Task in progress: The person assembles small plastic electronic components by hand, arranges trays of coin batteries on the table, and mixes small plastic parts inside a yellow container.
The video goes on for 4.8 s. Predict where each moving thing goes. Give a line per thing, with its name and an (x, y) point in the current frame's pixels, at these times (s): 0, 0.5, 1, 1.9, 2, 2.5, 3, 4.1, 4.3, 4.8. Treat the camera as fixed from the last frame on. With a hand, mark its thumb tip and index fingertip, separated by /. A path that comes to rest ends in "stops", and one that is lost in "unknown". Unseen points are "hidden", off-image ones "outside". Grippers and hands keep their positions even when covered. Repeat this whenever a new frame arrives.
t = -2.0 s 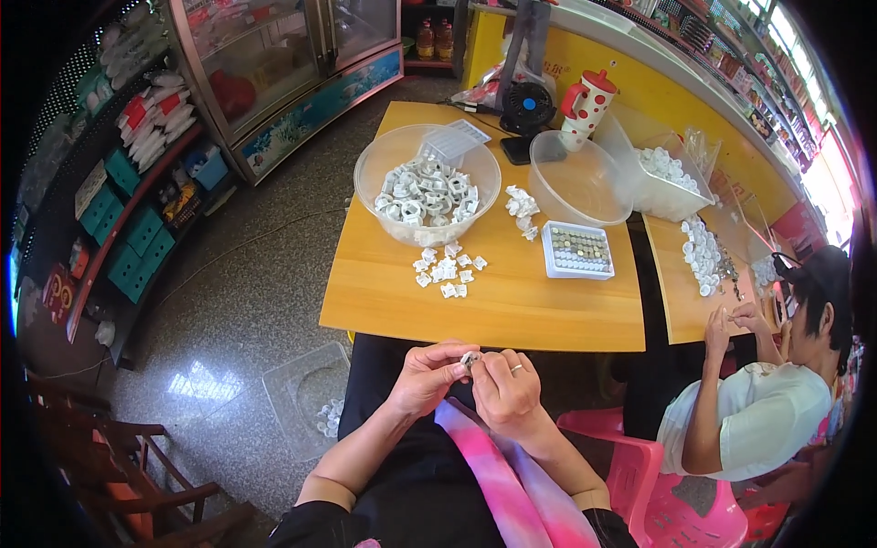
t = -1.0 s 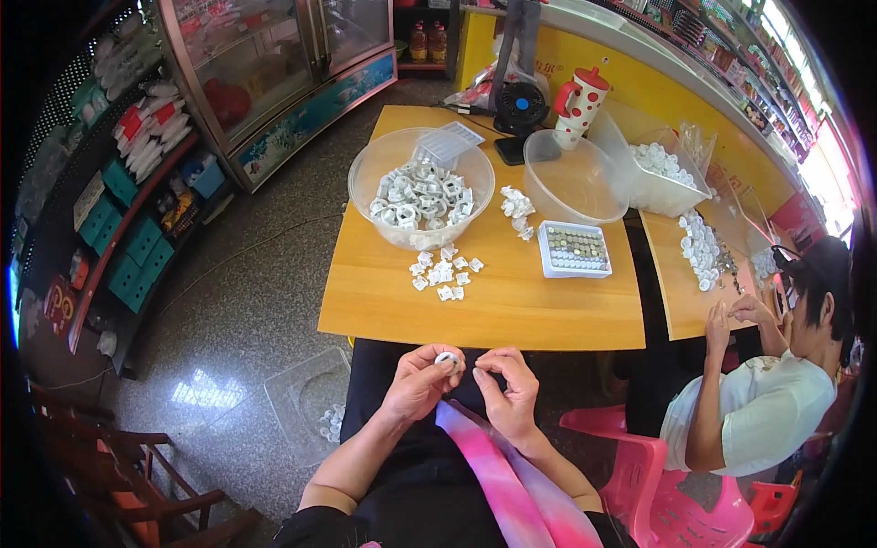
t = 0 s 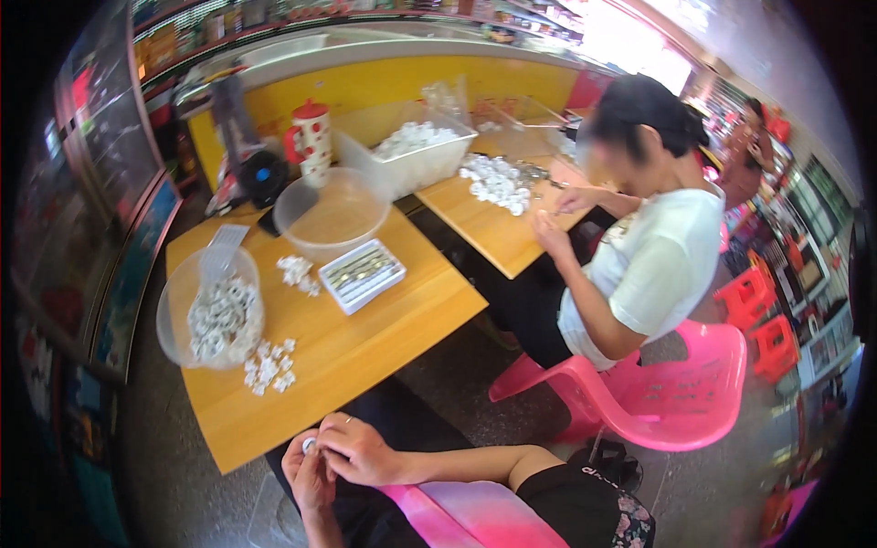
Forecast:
round white plastic LED module: (310, 447) (316, 441) (310, 438) (327, 434) (332, 430) (329, 438) (325, 442) (306, 443) (314, 441) (323, 443)
small white plastic battery cover: (288, 378) (288, 378) (288, 378) (288, 378) (288, 378) (288, 378) (288, 378) (320, 391) (337, 408) (321, 446)
left hand: (312, 443)/(318, 435) (312, 437)/(319, 424) (311, 439)/(322, 431) (328, 432)/(340, 429) (330, 428)/(342, 425) (335, 442)/(339, 423) (330, 440)/(337, 432) (306, 456)/(299, 428) (311, 451)/(311, 425) (320, 453)/(319, 428)
right hand: (326, 449)/(324, 446) (326, 437)/(327, 434) (321, 439)/(324, 432) (334, 432)/(335, 428) (339, 430)/(339, 425) (336, 434)/(335, 431) (337, 440)/(331, 438) (342, 408)/(330, 387) (350, 409)/(345, 404) (330, 440)/(325, 439)

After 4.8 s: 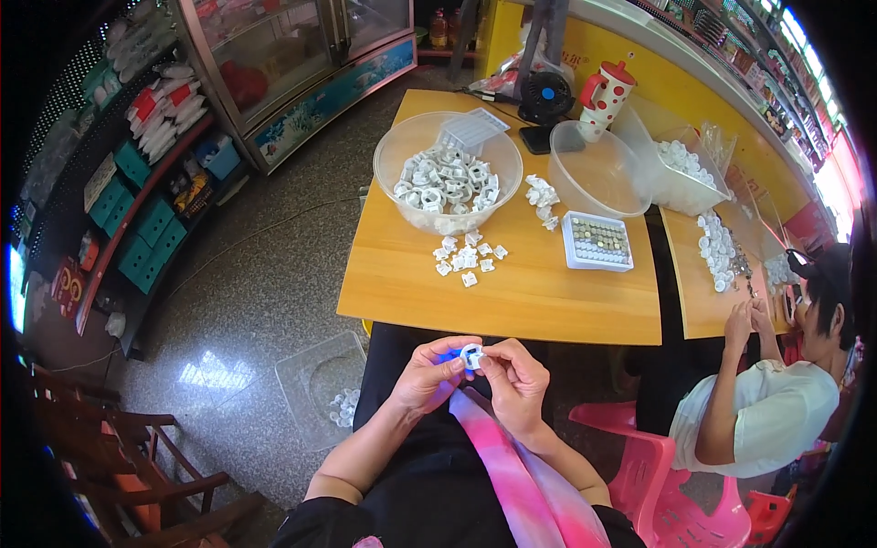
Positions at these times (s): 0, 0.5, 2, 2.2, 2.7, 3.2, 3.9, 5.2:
left hand: (460, 362)/(474, 340) (464, 368)/(474, 345) (470, 364)/(486, 348) (471, 363)/(487, 349) (474, 365)/(488, 352) (475, 367)/(489, 354) (476, 370)/(491, 357) (478, 373)/(487, 358)
right hand: (482, 359)/(480, 355) (478, 360)/(478, 354) (492, 359)/(491, 350) (489, 360)/(489, 355) (487, 362)/(487, 359) (488, 362)/(488, 358) (487, 366)/(488, 361) (486, 372)/(486, 372)

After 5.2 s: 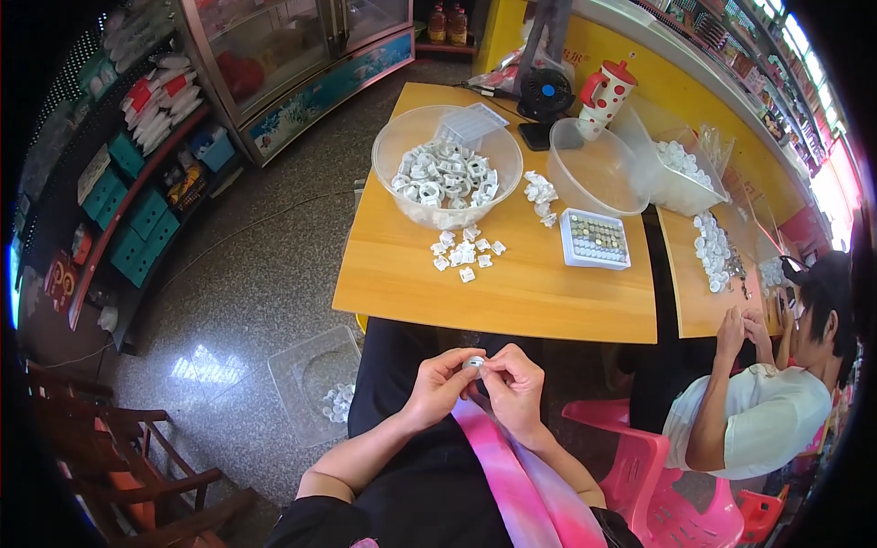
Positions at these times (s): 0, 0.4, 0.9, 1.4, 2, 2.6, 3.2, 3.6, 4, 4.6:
round white plastic LED module: (474, 363) (472, 363) (472, 364) (323, 344) hidden hidden hidden hidden hidden hidden
left hand: (476, 370)/(485, 354) (474, 367)/(485, 350) (475, 370)/(484, 350) (328, 351)/(325, 333) (347, 413)/(346, 410) (330, 311)/(330, 307) (406, 323)/(404, 316) (423, 326)/(422, 321) (425, 325)/(424, 321) (394, 329)/(393, 325)
right hand: (484, 369)/(484, 369) (485, 372)/(486, 373) (488, 366)/(488, 360) (483, 364)/(480, 356) (457, 384)/(456, 381) (526, 308)/(524, 307) (541, 311)/(538, 308) (543, 321)/(540, 314) (548, 337)/(547, 328) (535, 314)/(534, 306)

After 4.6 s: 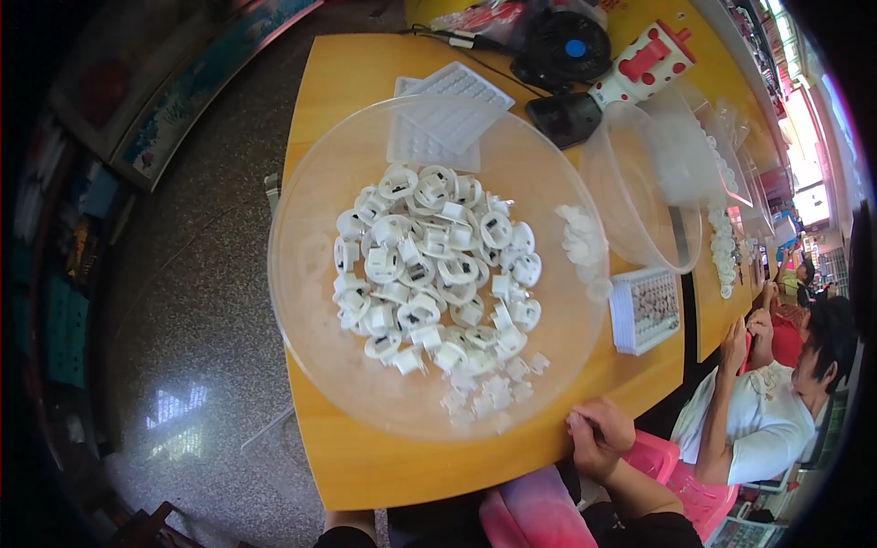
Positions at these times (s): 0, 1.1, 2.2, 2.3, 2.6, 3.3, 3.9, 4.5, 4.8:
round white plastic LED module: hidden hidden (506, 388) (487, 389) (520, 369) (583, 344) (569, 388) (530, 468) (544, 493)
left hand: (365, 379)/(362, 372) (452, 410)/(452, 399) (379, 474)/(382, 466) (367, 495)/(368, 489) (325, 475)/(330, 466) (377, 400)/(382, 401) (358, 419)/(353, 413) (533, 505)/(534, 480) (547, 509)/(562, 486)
right hand: (575, 413)/(577, 409) (560, 396)/(560, 397) (502, 399)/(504, 391) (498, 388)/(500, 381) (531, 371)/(526, 376) (599, 346)/(593, 349) (581, 382)/(577, 393) (546, 452)/(535, 467) (547, 469)/(540, 481)

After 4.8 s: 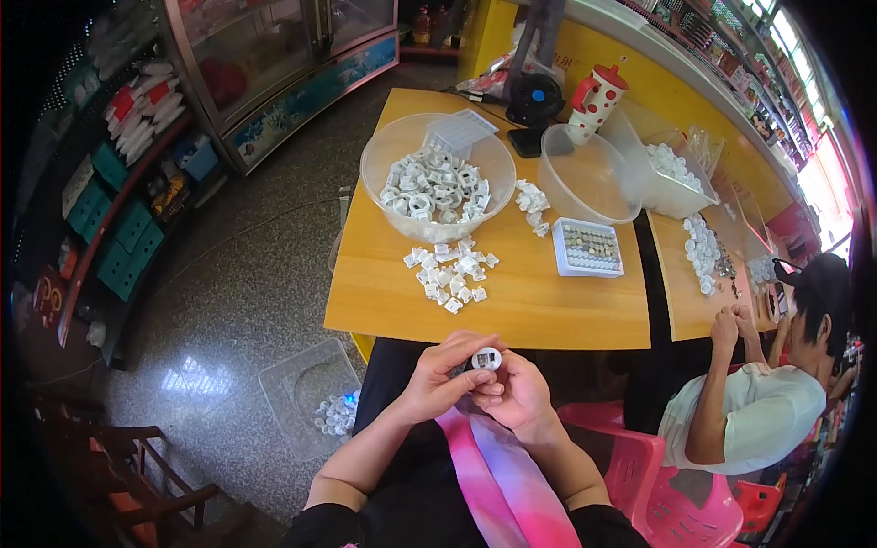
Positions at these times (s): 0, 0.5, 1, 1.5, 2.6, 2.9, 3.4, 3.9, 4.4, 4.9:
round white plastic LED module: (486, 360) (448, 364) (448, 371) (455, 370) (457, 372) (459, 371) (459, 372) (463, 373) stops
small white plastic battery cover: hidden hidden (494, 309) (474, 378) (461, 372) (459, 371) (461, 377) hidden hidden hidden
left hand: (486, 374)/(495, 337) (447, 379)/(453, 346) (434, 373)/(454, 353) (444, 379)/(456, 353) (451, 382)/(459, 358) (449, 379)/(461, 360) (453, 372)/(461, 359) (455, 376)/(462, 360) (459, 378)/(465, 361) (460, 385)/(466, 367)
right hand: (494, 348)/(485, 352) (488, 308)/(492, 300) (500, 310)/(505, 310) (482, 378)/(477, 373) (464, 381)/(467, 367) (461, 380)/(465, 367) (470, 380)/(471, 368) (464, 386)/(469, 372) (472, 381)/(474, 372) (471, 380)/(472, 374)

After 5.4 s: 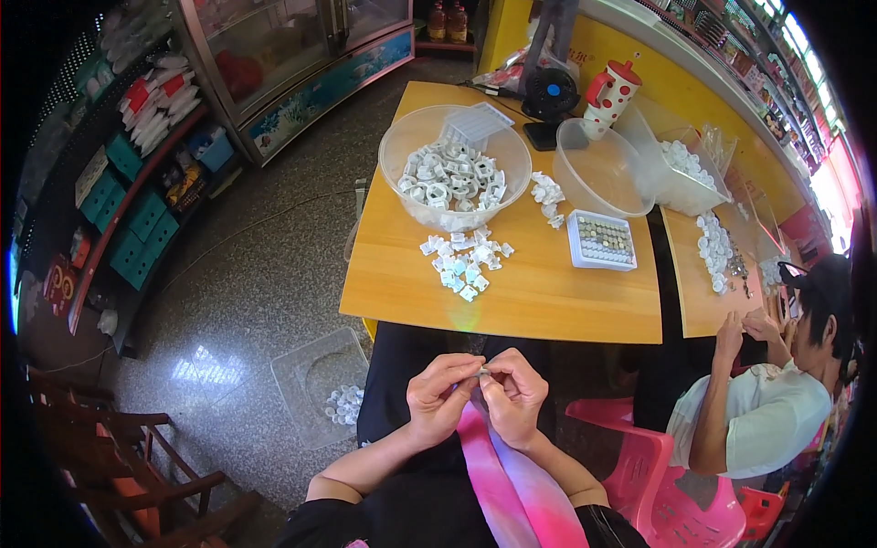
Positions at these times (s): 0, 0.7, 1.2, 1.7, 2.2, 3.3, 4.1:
round white plastic LED module: (482, 370) (397, 360) hidden hidden hidden hidden hidden
left hand: (474, 379)/(479, 364) (387, 364)/(389, 354) (357, 397)/(355, 393) (387, 317)/(392, 304) (569, 241)/(563, 248) (573, 236)/(570, 235) (566, 235)/(563, 239)
right hand: (482, 375)/(484, 372) (464, 376)/(465, 368) (497, 348)/(499, 342) (632, 274)/(631, 272) (622, 247)/(617, 252) stops

